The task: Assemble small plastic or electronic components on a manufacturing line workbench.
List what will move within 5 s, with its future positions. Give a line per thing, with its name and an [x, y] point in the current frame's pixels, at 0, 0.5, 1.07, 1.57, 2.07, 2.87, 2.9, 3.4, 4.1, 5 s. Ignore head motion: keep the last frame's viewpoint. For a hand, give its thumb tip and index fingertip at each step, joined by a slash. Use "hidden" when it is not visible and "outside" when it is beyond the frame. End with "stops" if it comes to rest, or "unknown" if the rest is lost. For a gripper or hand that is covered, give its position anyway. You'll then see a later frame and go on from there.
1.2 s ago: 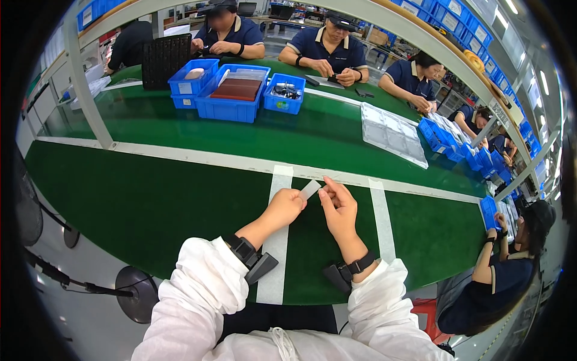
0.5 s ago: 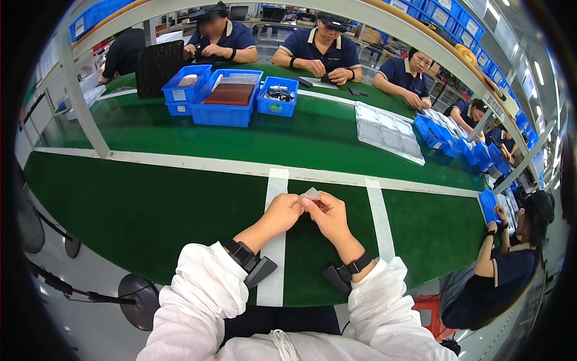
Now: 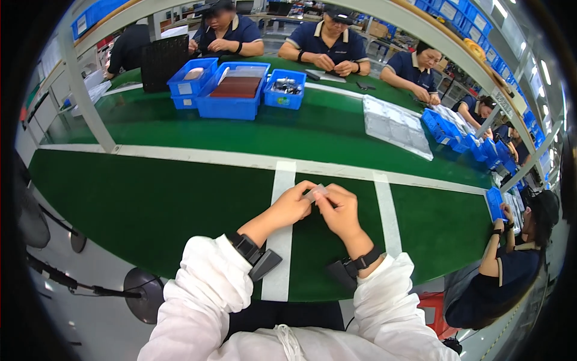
small translucent gray plastic strip: [316, 193] [317, 194] [311, 182] [312, 182] [302, 183] [309, 178] [310, 180] [315, 187] stops
left hand: [310, 196]/[317, 194] [312, 200]/[311, 210] [305, 192]/[305, 200] [306, 192]/[304, 200] [305, 190]/[303, 198] [303, 193]/[301, 199] [302, 193]/[301, 199] [300, 193]/[304, 197] [302, 193]/[305, 197] [308, 198]/[305, 205]
right hand: [318, 195]/[319, 195] [317, 197]/[316, 199] [316, 203]/[325, 167] [314, 204]/[320, 169] [318, 200]/[306, 171] [320, 203]/[322, 169] [318, 201]/[324, 168] [327, 186]/[328, 185] [331, 188]/[325, 201] [321, 190]/[318, 196]

